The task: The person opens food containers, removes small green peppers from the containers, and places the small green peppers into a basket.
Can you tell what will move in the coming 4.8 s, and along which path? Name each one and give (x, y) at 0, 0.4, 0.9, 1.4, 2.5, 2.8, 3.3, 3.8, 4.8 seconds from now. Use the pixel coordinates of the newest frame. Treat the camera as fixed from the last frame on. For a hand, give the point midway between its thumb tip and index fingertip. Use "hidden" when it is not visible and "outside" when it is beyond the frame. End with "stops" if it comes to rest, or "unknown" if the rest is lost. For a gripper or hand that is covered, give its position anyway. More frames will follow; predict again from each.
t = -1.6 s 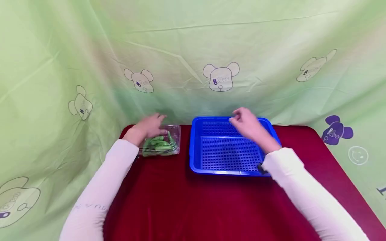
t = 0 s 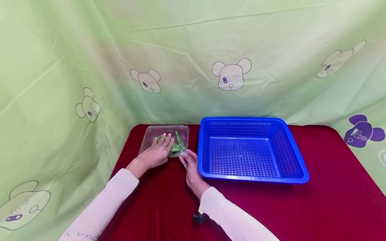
clear plastic clamshell container: (165, 141) (165, 140) (164, 140) (165, 140) (172, 145) (172, 144) (172, 144) (171, 144) (168, 145)
left hand: (173, 148) (174, 149) (174, 147) (176, 144) (171, 146) (171, 156) stops
right hand: (189, 153) (189, 153) (189, 152) (189, 151) (183, 156) (186, 155) (183, 161) stops

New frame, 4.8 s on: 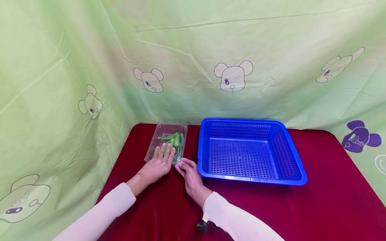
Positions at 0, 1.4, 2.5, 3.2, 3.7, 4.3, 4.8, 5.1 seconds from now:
left hand: (173, 156) (152, 142) (132, 161) (126, 159) (165, 140) (184, 139) (184, 141) (181, 143)
right hand: (184, 163) (187, 162) (187, 162) (183, 182) (251, 167) (295, 185) (296, 189) (296, 188)

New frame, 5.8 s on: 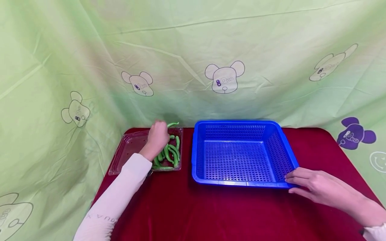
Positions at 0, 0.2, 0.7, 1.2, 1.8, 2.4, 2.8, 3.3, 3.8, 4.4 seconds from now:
small green pepper: (171, 125) (184, 118) (240, 126) (262, 141) (259, 142) (258, 142) (250, 141) stops
left hand: (168, 134) (180, 121) (234, 129) (260, 144) (258, 144) (257, 143) (250, 129) (197, 118) (178, 138) (180, 143)

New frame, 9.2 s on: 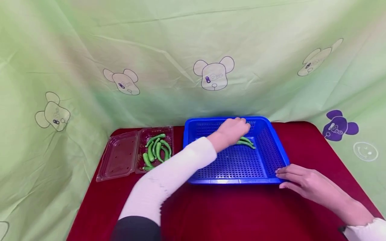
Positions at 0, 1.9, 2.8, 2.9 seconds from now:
small green pepper: (168, 146) (168, 141) (209, 111) (217, 111)
left hand: (246, 130) (167, 138) (206, 112) (213, 111)

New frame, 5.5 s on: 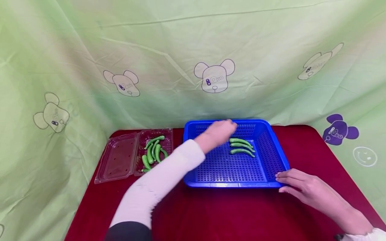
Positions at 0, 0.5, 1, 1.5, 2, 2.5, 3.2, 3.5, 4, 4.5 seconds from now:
small green pepper: (150, 153) (150, 153) hidden hidden hidden (153, 149) (160, 129) (186, 120) (221, 121) (254, 135)
left hand: (234, 132) (157, 127) (154, 146) (154, 144) (154, 146) (153, 148) (164, 130) (188, 121) (220, 124) (254, 137)

